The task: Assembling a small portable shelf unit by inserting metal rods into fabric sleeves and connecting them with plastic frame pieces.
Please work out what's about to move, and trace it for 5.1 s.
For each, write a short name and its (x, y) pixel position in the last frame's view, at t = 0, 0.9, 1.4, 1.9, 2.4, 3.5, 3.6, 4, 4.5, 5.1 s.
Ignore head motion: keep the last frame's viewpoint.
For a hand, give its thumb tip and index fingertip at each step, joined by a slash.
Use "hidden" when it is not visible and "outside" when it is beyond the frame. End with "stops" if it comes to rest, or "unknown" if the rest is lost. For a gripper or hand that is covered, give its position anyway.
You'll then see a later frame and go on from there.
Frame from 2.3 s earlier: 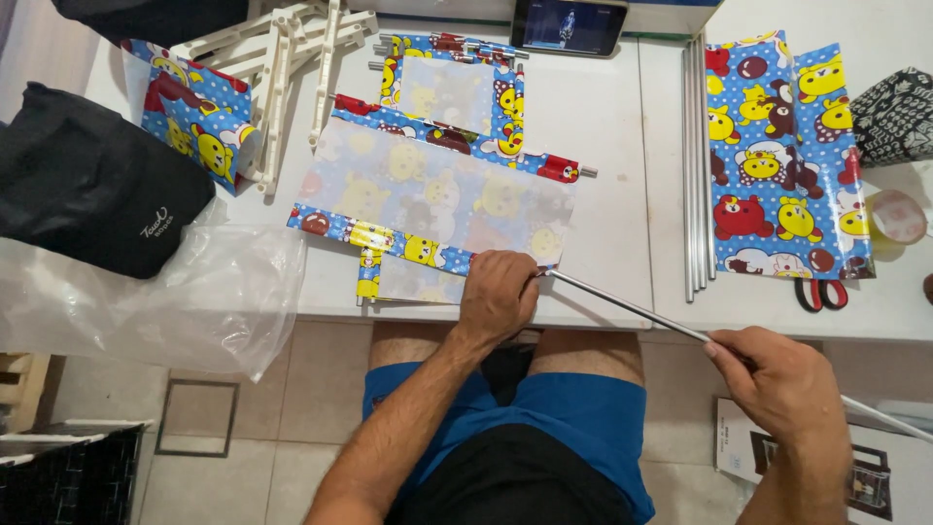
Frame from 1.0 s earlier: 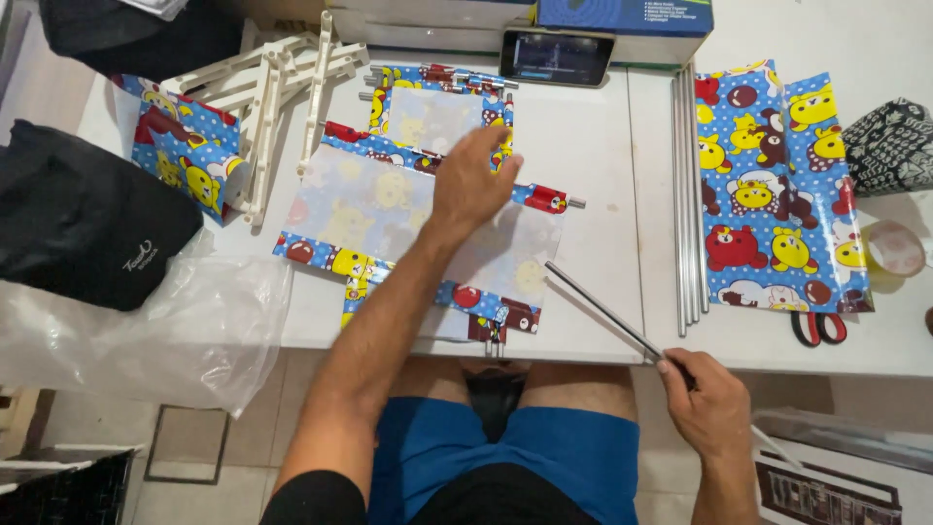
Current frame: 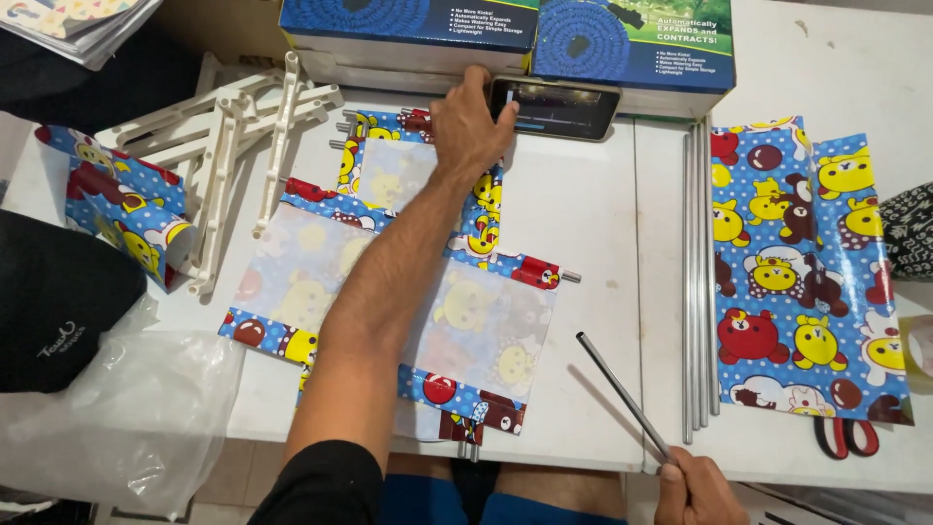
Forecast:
cartoon-print fabric panel: (423, 309) (423, 309) (423, 309) (423, 309) (394, 295) (382, 300) (382, 299) (375, 297) (370, 293) (388, 319)
metal rod: (663, 449) (668, 449) (668, 449) (671, 451) (665, 427) (667, 437) (668, 438) (662, 440) (640, 494) (688, 498)
left hand: (515, 105)/(492, 85) (515, 104)/(491, 85) (515, 103)/(491, 84) (471, 83)/(472, 83) (507, 439)/(508, 403) (496, 420)/(498, 400) (496, 420)/(495, 401) (473, 413)/(480, 402) (463, 411)/(471, 390) (496, 453)/(492, 443)
right hand: (668, 458)/(663, 453) (673, 458)/(666, 451) (672, 459)/(665, 452) (674, 456)/(671, 451) (673, 447)/(668, 434) (668, 452)/(659, 437) (668, 452)/(661, 439) (662, 458)/(661, 433) (632, 506)/(630, 479) (640, 498)/(634, 469)

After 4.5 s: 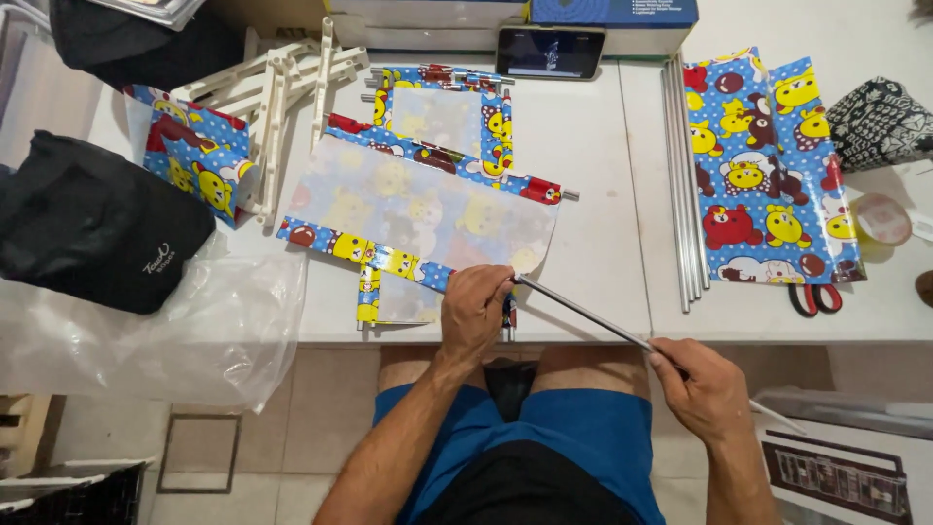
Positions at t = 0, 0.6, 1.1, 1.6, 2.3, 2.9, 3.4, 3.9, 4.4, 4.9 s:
cartoon-print fabric panel: (418, 207) (435, 230) (438, 242) (487, 259) (486, 239) (428, 197) (422, 189) stops
metal rod: (659, 354) (699, 348) (637, 342) (477, 299) (449, 256) (364, 194) stops
left hand: (510, 284)/(513, 272) (540, 316)/(535, 313) (531, 318)/(547, 312) (602, 366)/(603, 356) (544, 390)/(540, 384) (361, 285)/(372, 278) (337, 289)/(354, 272) stops
right hand: (654, 358)/(650, 341) (660, 347)/(652, 331) (677, 369)/(684, 356) (615, 385)/(599, 321) (593, 294)/(598, 288) (512, 291)/(521, 256) (579, 288)/(585, 287) stops

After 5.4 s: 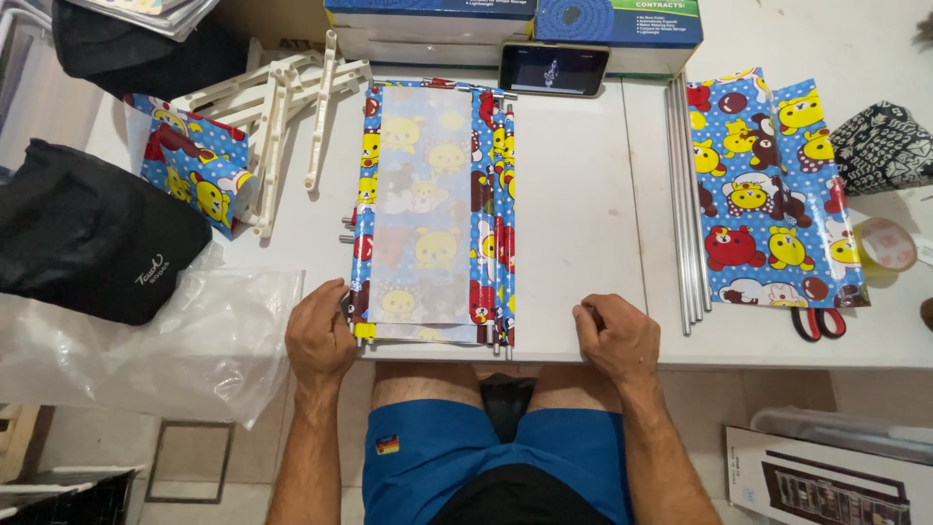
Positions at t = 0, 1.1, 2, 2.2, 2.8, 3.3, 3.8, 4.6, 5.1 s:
cartoon-print fabric panel: (746, 190) (746, 190) (746, 190) (746, 190) (746, 190) (746, 190) (746, 190) (746, 190) (767, 194)
left hand: (337, 304)/(349, 290) (336, 303)/(347, 289) (337, 303)/(347, 290) (336, 303)/(347, 289) (335, 304)/(347, 290) (336, 304)/(347, 290) (336, 304)/(348, 290) (336, 303)/(348, 286) (364, 328)/(364, 316)
right hand: (577, 306)/(583, 306) (576, 306)/(583, 306) (576, 307)/(582, 305) (576, 306)/(582, 305) (576, 306)/(581, 305) (577, 306)/(581, 305) (576, 306)/(582, 306) (728, 283)/(736, 273) (874, 277)/(879, 268)

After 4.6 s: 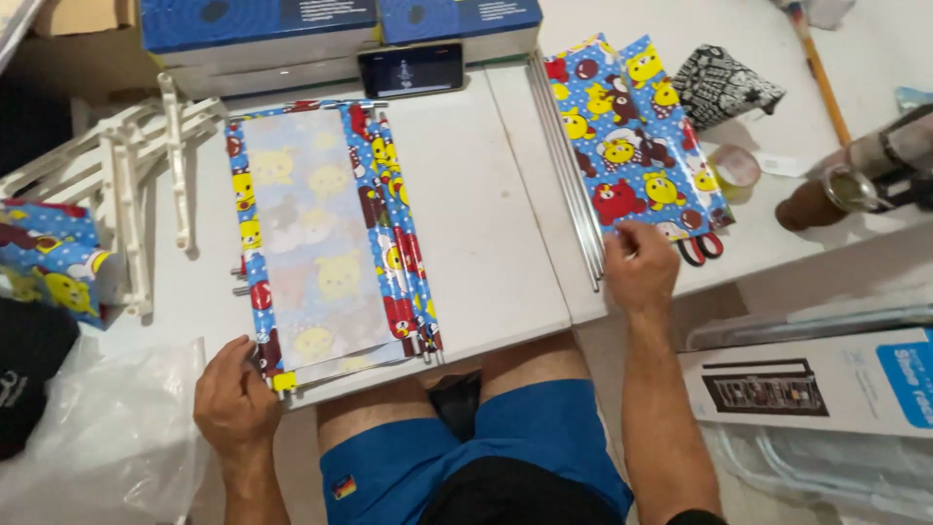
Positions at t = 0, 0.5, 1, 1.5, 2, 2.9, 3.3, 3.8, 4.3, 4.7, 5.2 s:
cartoon-print fabric panel: (620, 143) (631, 146) (604, 212) (470, 363) (360, 337) (330, 318) (326, 320) (325, 323) stops
metal rod: hidden hidden hidden hidden hidden (552, 178) (577, 198) (552, 221) (622, 294) stops
left hand: (242, 367)/(251, 345) (269, 387)/(267, 375) (444, 361)/(425, 296) (424, 406)/(450, 364) (325, 277)/(342, 267) (403, 267)/(404, 243) (405, 269)/(404, 252) (408, 275)/(414, 258) (406, 277)/(406, 248) stops
right hand: (613, 237)/(616, 226) (728, 198)/(730, 189) (508, 341)/(508, 338) (552, 352)/(589, 315) (459, 347)/(482, 276) (562, 236)/(574, 218) (576, 257)/(563, 238) (564, 289)/(554, 261) (647, 303)/(647, 294) (643, 305)/(643, 294) (646, 303)/(651, 291)

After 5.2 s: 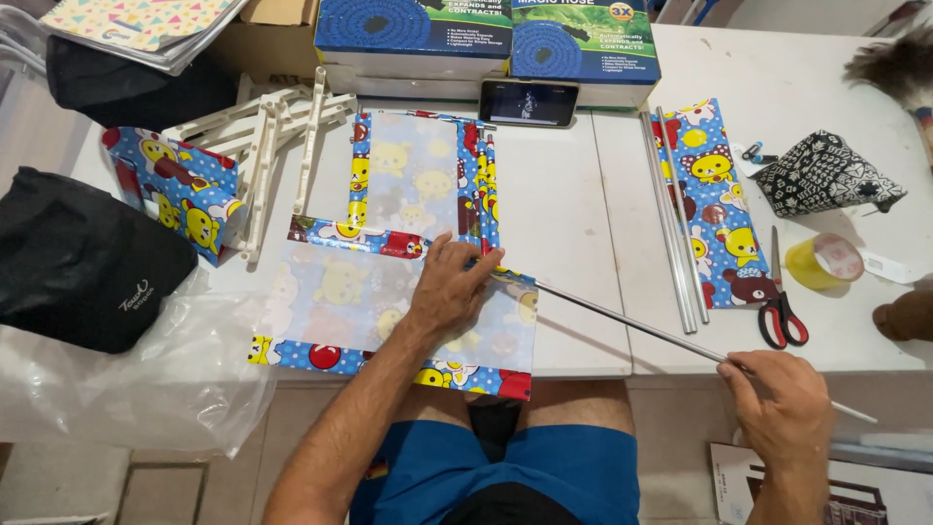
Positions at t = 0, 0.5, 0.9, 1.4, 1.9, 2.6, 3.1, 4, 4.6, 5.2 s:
cartoon-print fabric panel: (394, 306) (397, 306) (393, 308) (393, 307) (395, 306) (398, 312) (429, 299) (435, 283) (427, 298) (429, 278)
metal rod: (703, 351) (706, 344) (727, 311) (722, 287) (727, 288) (724, 305) (624, 295) (481, 241) (457, 235) (443, 219)
left hand: (487, 279)/(498, 254) (487, 282)/(497, 270) (491, 287)/(497, 277) (495, 292)/(507, 283) (525, 284)/(527, 285) (540, 274)/(536, 270) (601, 294)/(597, 288) (599, 286)/(595, 281) (569, 250)/(579, 252) (532, 294)/(541, 275)
right hand: (724, 367)/(731, 357) (726, 356)/(731, 345) (737, 316)/(748, 305) (753, 270)/(752, 284) (767, 276)/(773, 281) (767, 314)/(765, 301) (662, 321)/(658, 291) (615, 279)/(627, 246) (579, 264)/(576, 244) (555, 275)/(565, 250)

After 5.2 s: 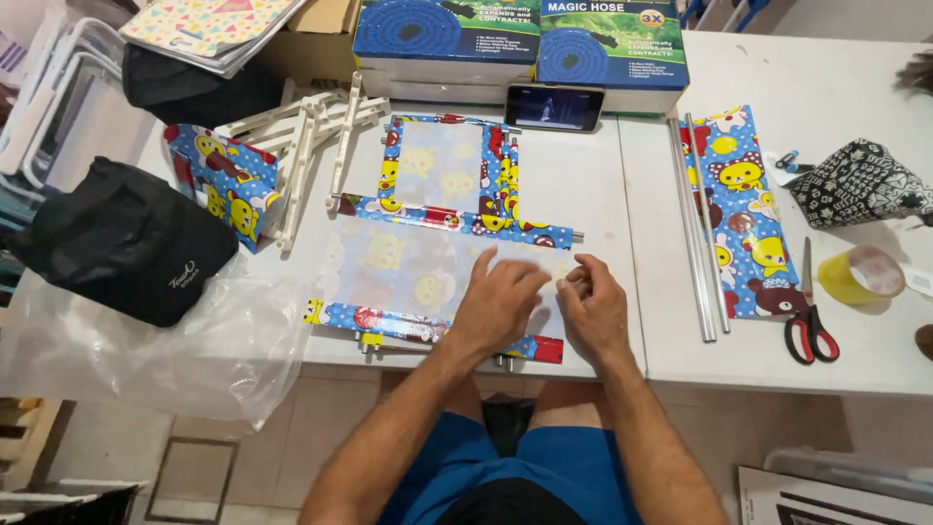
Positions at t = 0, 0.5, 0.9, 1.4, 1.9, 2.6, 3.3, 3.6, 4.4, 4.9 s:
metal rod: hidden hidden hidden hidden hidden hidden (688, 229) (685, 235) (719, 401) (753, 405)
left hand: (539, 298)/(549, 280) (541, 360)/(540, 346) (539, 362)/(539, 345) (539, 362)/(539, 345) (538, 362)/(539, 347) (537, 362)/(538, 348) (559, 359)/(557, 340) (553, 351)/(552, 342) (524, 330)/(531, 325) (543, 349)/(544, 340)
right hand: (563, 281)/(575, 257) (559, 283)/(561, 270) (556, 285)/(558, 274) (556, 287)/(558, 275) (556, 288)/(558, 277) (554, 287)/(557, 276) (688, 276)/(696, 271) (682, 272)/(699, 286) (765, 433)/(761, 414) (815, 433)/(812, 418)

